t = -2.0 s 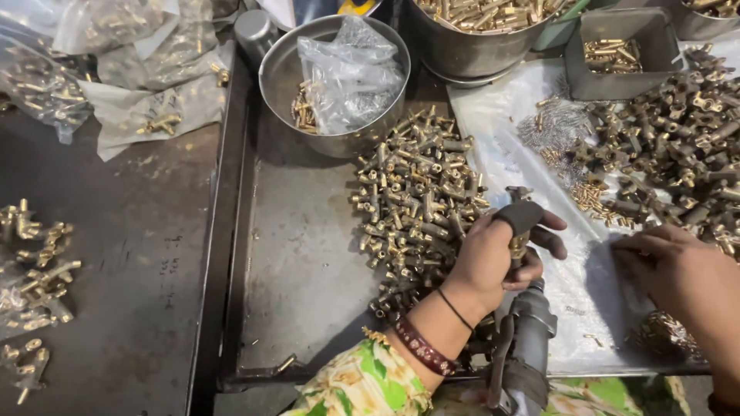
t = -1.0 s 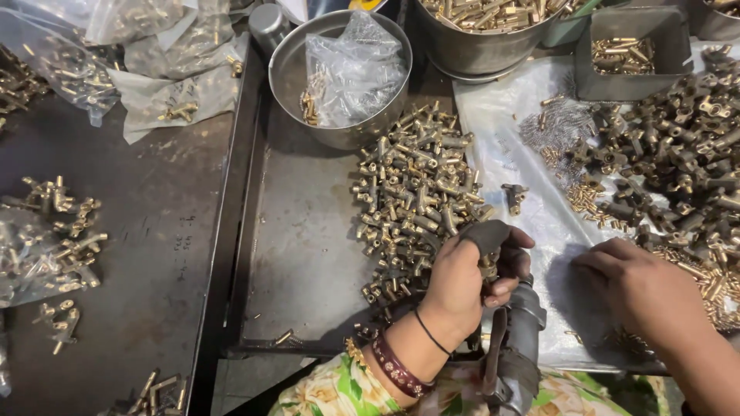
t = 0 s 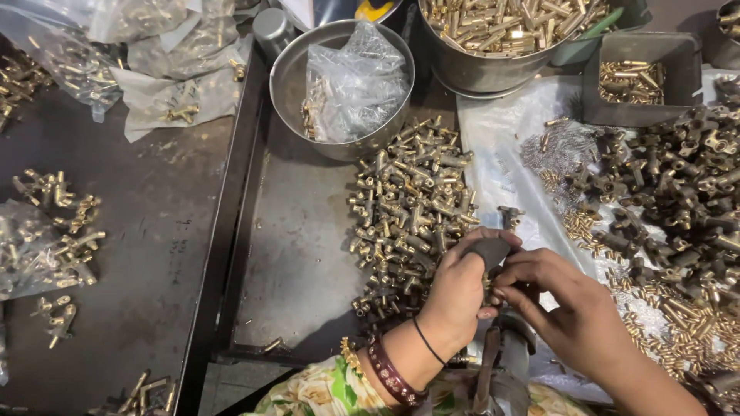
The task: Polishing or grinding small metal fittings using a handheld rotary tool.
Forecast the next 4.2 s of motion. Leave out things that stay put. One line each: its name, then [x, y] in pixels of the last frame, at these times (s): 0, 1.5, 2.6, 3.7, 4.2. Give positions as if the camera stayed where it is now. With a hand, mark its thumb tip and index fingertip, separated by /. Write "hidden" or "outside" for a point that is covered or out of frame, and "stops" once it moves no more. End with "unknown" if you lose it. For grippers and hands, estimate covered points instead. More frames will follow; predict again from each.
gray handheld rotary tool: [509, 367] [605, 338] [643, 354] [615, 370] [574, 360]
brass valve fitting: [488, 285] hidden [463, 294] hidden hidden
left hand: [488, 248]/[511, 243] [597, 400]/[601, 319] [461, 252]/[506, 282] [307, 252]/[306, 246] [367, 210]/[376, 179]
right hand: [508, 297]/[513, 278] [581, 321]/[604, 277] [605, 386]/[624, 323] [584, 411]/[609, 361] [565, 348]/[532, 333]

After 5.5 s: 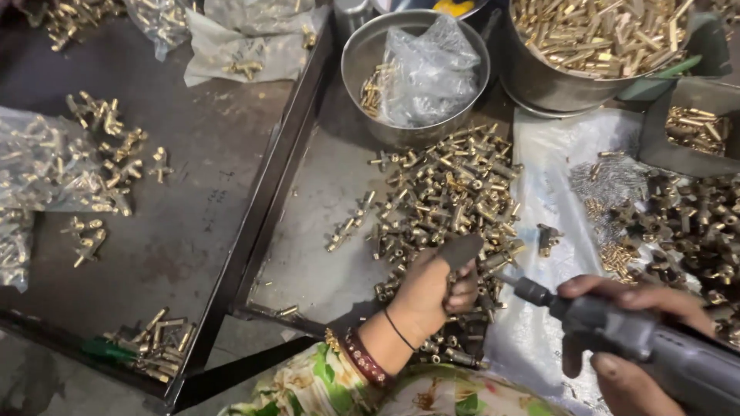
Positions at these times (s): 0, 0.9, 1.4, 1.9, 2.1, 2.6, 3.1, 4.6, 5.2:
gray handheld rotary tool: [636, 337] [591, 374] [569, 385] [575, 372] [582, 377] [591, 368] [601, 364] [609, 336] [608, 354]
brass valve fitting: [462, 275] [460, 287] [460, 294] [135, 180] stops
brass valve fitting: [342, 232] [342, 232] [342, 232] [341, 236] [341, 237] [461, 289] [458, 287] [106, 70] [106, 70]
brass valve fitting: [365, 206] [365, 206] [365, 206] [365, 206] [365, 206] [365, 206] [365, 206] [374, 207] [458, 290]
left hand: [466, 249]/[471, 259] [462, 247]/[481, 274] [463, 265]/[483, 279] [343, 244]/[336, 213] [350, 247]/[353, 225] [470, 255]/[479, 286] [455, 246]/[478, 277] [366, 225]/[371, 199] [463, 249]/[475, 282]
right hand: [598, 357]/[635, 297] [546, 386]/[572, 333] [561, 385]/[545, 368] [542, 382]/[561, 338] [542, 383]/[563, 345] [532, 380]/[561, 330] [546, 378]/[573, 325] [575, 350]/[573, 299] [554, 362]/[577, 308]

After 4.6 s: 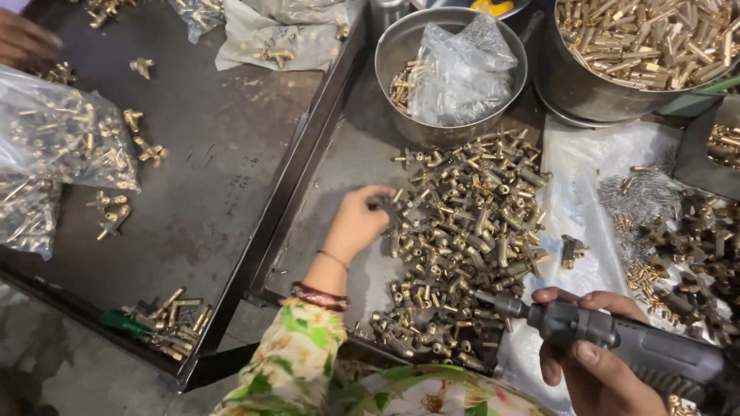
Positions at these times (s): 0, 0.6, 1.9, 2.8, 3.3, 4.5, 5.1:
gray handheld rotary tool: [624, 341] [622, 358] [597, 392] [596, 377] [607, 375] [604, 372] [614, 369]
brass valve fitting: [387, 202] [470, 288] [480, 294] [163, 100] stops
brass valve fitting: hidden hidden hidden [416, 195] [437, 257] [474, 281] [475, 284]
left hand: [378, 221]/[384, 194] [476, 248]/[487, 281] [473, 270]/[502, 278] [414, 216]/[412, 199] [448, 225]/[448, 234] [475, 242]/[494, 281] [480, 254]/[496, 282]
right hand: [588, 354]/[587, 302] [566, 364]/[592, 312] [553, 405]/[570, 356] [547, 388]/[573, 338] [547, 383]/[580, 334] [552, 380]/[588, 329] [563, 378]/[598, 324]

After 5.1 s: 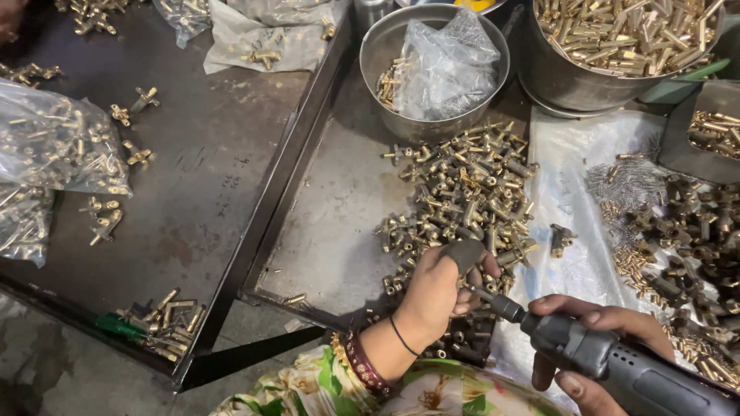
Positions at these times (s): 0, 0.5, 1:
brass valve fitting: [468, 278] [473, 284] [301, 183]
left hand: [473, 247]/[489, 275] [467, 261]/[490, 265] [299, 183]/[326, 167]

